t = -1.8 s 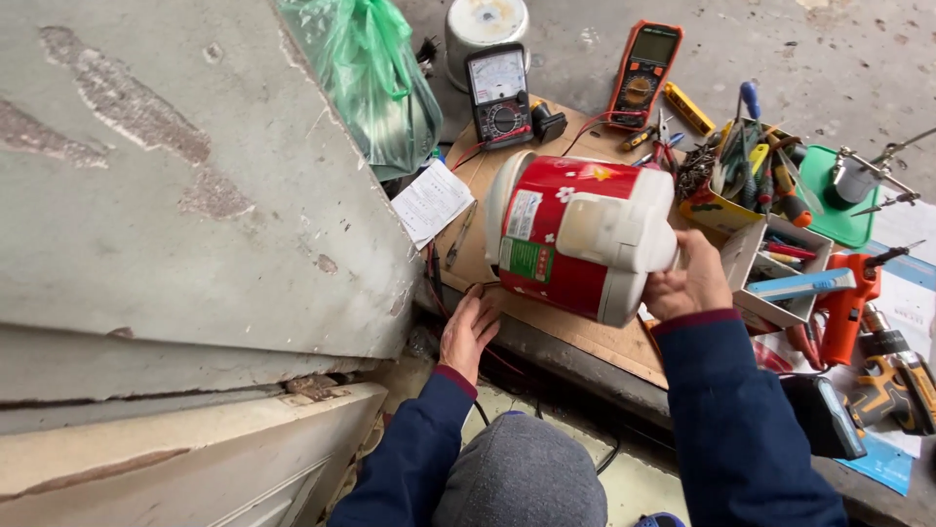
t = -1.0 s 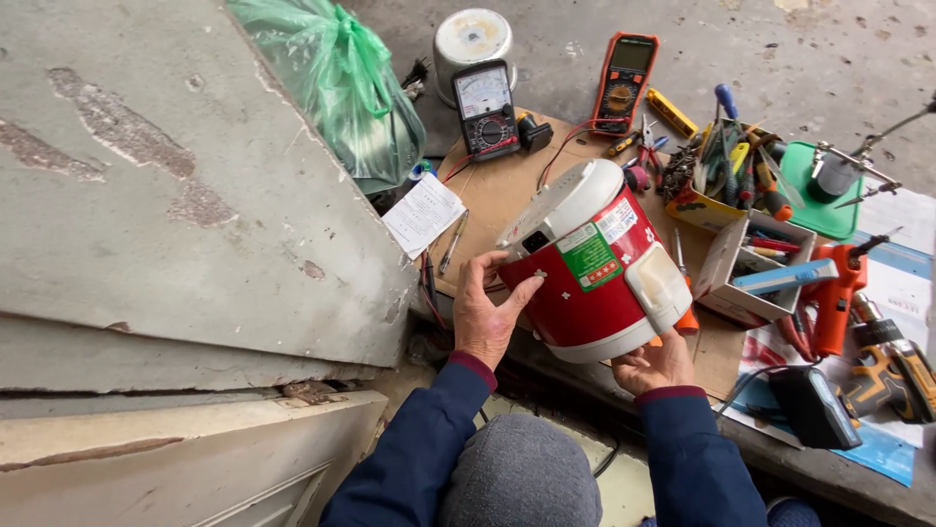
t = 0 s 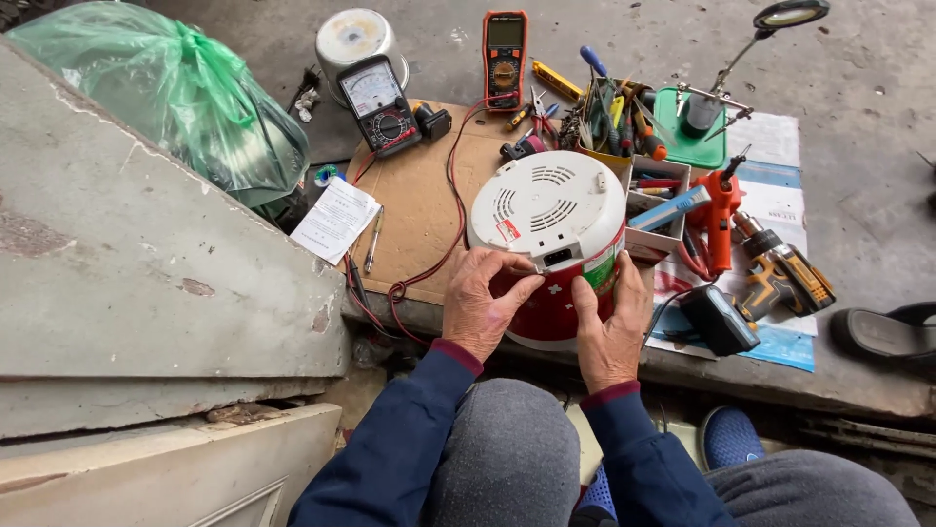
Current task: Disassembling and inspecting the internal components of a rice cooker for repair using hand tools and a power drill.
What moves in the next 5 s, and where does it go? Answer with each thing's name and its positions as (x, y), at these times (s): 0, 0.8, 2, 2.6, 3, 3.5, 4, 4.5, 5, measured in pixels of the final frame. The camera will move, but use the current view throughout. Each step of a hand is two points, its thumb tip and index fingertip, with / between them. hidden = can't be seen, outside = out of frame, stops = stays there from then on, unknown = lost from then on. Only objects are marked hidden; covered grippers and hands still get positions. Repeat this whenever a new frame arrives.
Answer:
red rice cooker body: (556, 271) (563, 281) (557, 279) (564, 280) (564, 280) (564, 280) (564, 278) (509, 231) (513, 226)
white vented cooker base cover: (546, 203) (560, 216) (554, 222) (569, 219) (569, 219) (569, 219) (563, 218) (500, 210) (505, 211)
left hand: (546, 282)/(529, 269) (543, 290)/(533, 280) (528, 289)/(525, 281) (517, 277)/(518, 264) (477, 185)/(482, 177) (454, 234)/(451, 234) (473, 223)/(472, 224) (438, 234)/(429, 239) (481, 239)/(435, 223)
right hand: (579, 281)/(624, 251) (584, 299)/(625, 272) (604, 281)/(591, 277) (687, 236)/(672, 241) outside (866, 145)/(906, 94) (641, 193)/(636, 209) (584, 137)/(566, 144) (573, 162)/(582, 161)

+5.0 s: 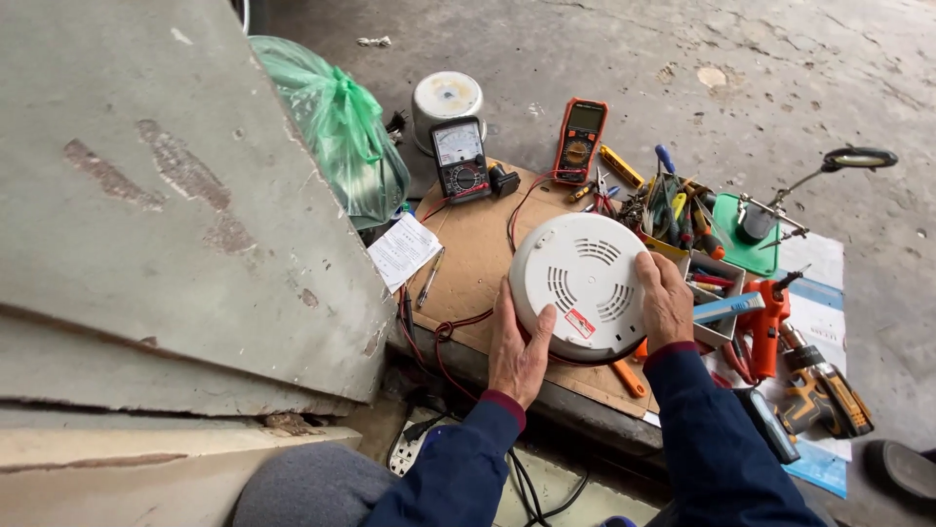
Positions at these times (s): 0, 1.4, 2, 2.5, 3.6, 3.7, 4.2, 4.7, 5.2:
red rice cooker body: (581, 297) (567, 332) (567, 332) (583, 320) (578, 313) stops
white vented cooker base cover: (581, 284) (669, 363) (668, 374) (680, 364) (705, 317) (706, 316) (705, 310) (708, 312) (712, 316)
left hand: (555, 305)/(505, 279) (624, 432)/(615, 384) (620, 436)/(624, 397) (553, 266)/(550, 260) (534, 322)/(508, 313) stops
right hand: (640, 249)/(645, 248) (738, 300)/(703, 279) (670, 383)/(763, 339) (633, 364)/(752, 320) (654, 381)/(695, 378) (652, 380)/(690, 377) (649, 370)/(678, 363) stops

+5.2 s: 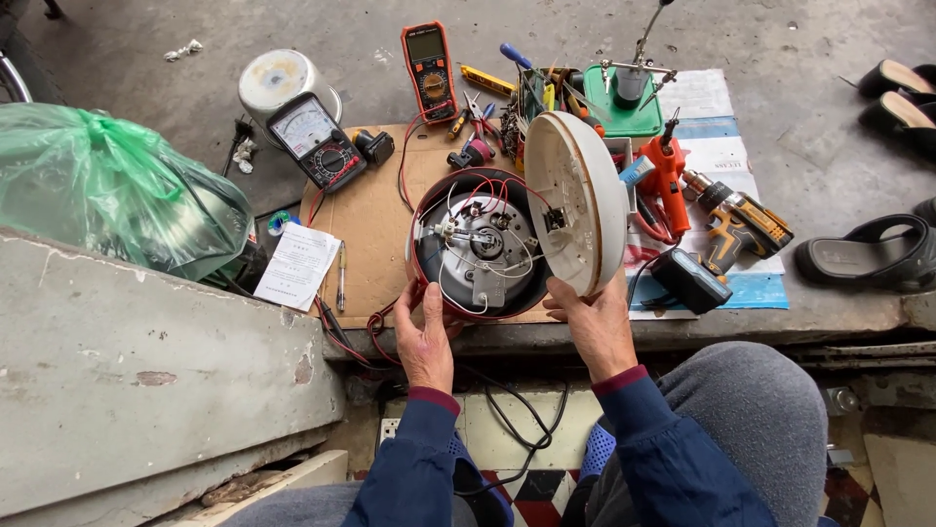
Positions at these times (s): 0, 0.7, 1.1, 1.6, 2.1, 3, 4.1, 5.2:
red rice cooker body: (480, 246) (482, 246) (479, 245) (471, 239) (469, 226) (475, 218) (479, 203) (486, 255)
white vented cooker base cover: (576, 205) (576, 204) (569, 203) (550, 181) (569, 149) (571, 136) (572, 104) (531, 136)
left hand: (436, 283)/(416, 280) (437, 283)/(418, 280) (432, 284)/(414, 283) (399, 244)/(385, 231) (408, 231)/(392, 208) (398, 221)/(391, 207) (423, 161)/(417, 170) (436, 272)/(412, 266)
right hand: (549, 278)/(577, 253) (551, 273)/(576, 251) (549, 280)/(573, 268) (542, 254)/(578, 228) (549, 224)/(567, 220) (552, 212)/(565, 214) (550, 183)/(564, 195) (557, 185)/(565, 182)

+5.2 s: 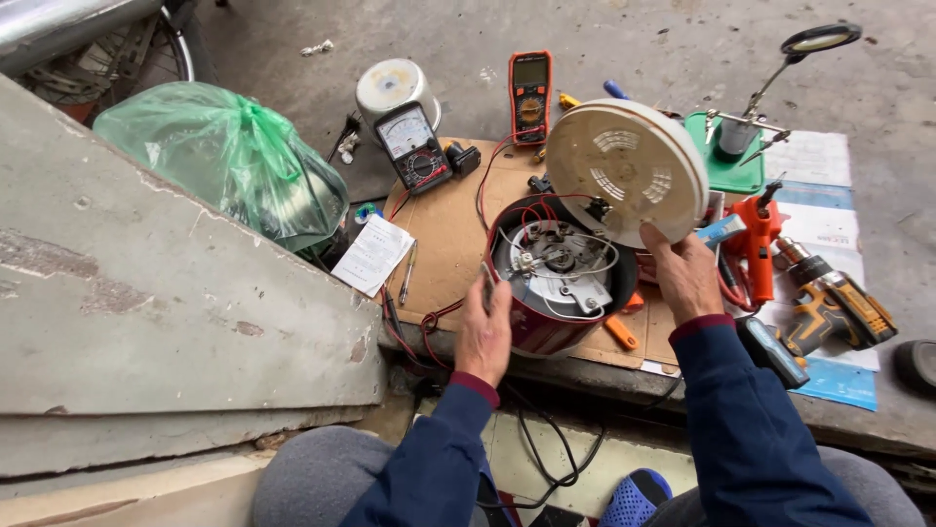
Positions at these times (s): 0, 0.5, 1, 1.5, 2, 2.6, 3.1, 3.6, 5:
red rice cooker body: (559, 278) (542, 266) (544, 263) (549, 263) (544, 259) (535, 266) (529, 265) (534, 266) (524, 268)
white vented cooker base cover: (626, 173) (608, 136) (505, 142) (487, 137) (470, 140) (446, 162) (448, 182) (449, 188) (451, 230)
left hand: (509, 284)/(486, 274) (491, 197)/(488, 202) (499, 267)/(472, 262) (473, 214)/(447, 221) (480, 209)/(461, 199) (439, 215)/(425, 212) (427, 225)/(413, 220) (443, 231)/(430, 231) (460, 304)/(452, 288)
right hand: (643, 225)/(652, 223) (611, 248)/(623, 253) (600, 211)/(609, 207) (574, 250)/(598, 234) (581, 243)/(589, 203) (584, 244)/(585, 203) (579, 246)/(575, 202) (581, 243)/(582, 203) (570, 233)/(563, 198)

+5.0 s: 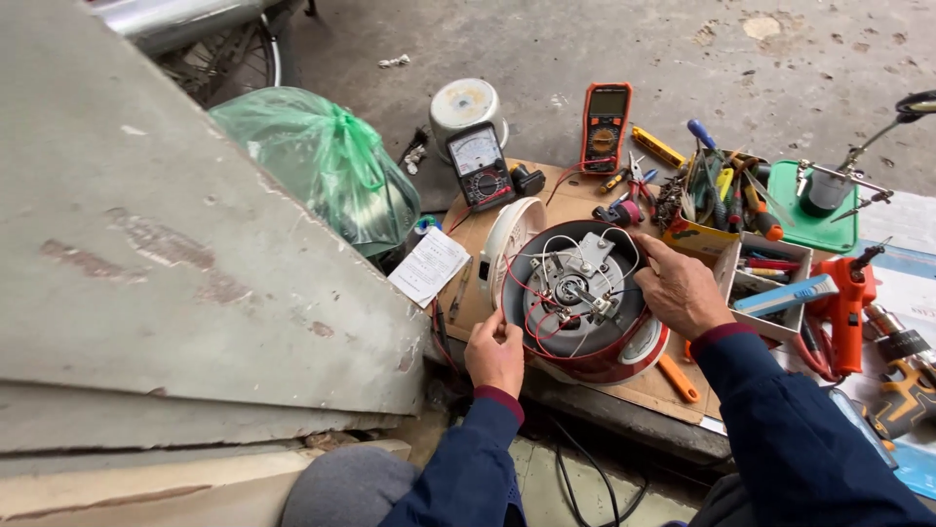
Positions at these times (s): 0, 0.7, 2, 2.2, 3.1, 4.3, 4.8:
red rice cooker body: (581, 300) (555, 294) (555, 302) (555, 302) (542, 298) (546, 303) (559, 304)
white vented cooker base cover: (510, 252) (474, 264) (462, 274) (462, 274) (462, 274) (465, 284) (480, 268)
yellow and black cordless drill: (904, 384) (904, 384) (894, 403) (899, 396) (930, 424) hidden hidden
left hand: (510, 328)/(503, 310) (497, 322)/(479, 310) (504, 333)/(514, 321) (505, 336)/(500, 322) (512, 334)/(507, 318) (619, 324)/(566, 294) (613, 339)/(581, 291)
right hand: (640, 272)/(634, 234) (627, 279)/(635, 257) (915, 381)/(889, 353) outside/(919, 356) (901, 405)/(908, 405) unknown

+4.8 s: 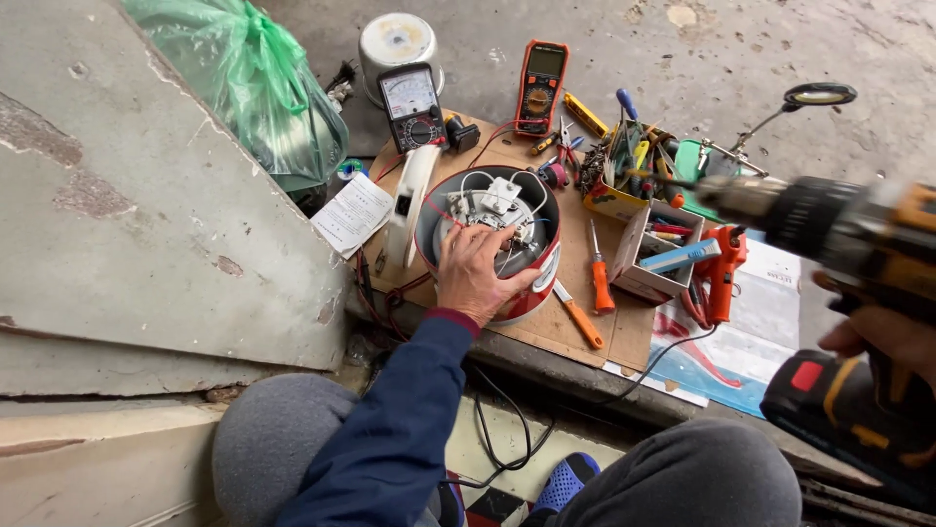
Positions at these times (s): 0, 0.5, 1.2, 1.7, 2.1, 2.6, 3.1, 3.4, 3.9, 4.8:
red rice cooker body: (490, 242) (515, 260) (517, 267) (517, 265) (518, 267) (517, 267) (519, 266) (519, 267) (524, 268) (520, 262)
white vented cooker base cover: (411, 203) (477, 190) (471, 203) (471, 202) (472, 203) (473, 202) (474, 200) (474, 202) (485, 201) (485, 195)
yellow and black cordless drill: hidden (784, 285) (733, 344) (728, 344) (719, 338) (716, 336) (717, 334) (708, 332) (676, 309) (663, 264)
left hand: (538, 275)/(511, 229) (538, 297)/(535, 286) (544, 307)/(539, 301) (546, 305)/(539, 301) (547, 306)/(540, 300) (547, 306)/(540, 302) (548, 306)/(540, 303) (548, 307)/(539, 305) (555, 312)/(545, 305) (553, 299)/(544, 292)

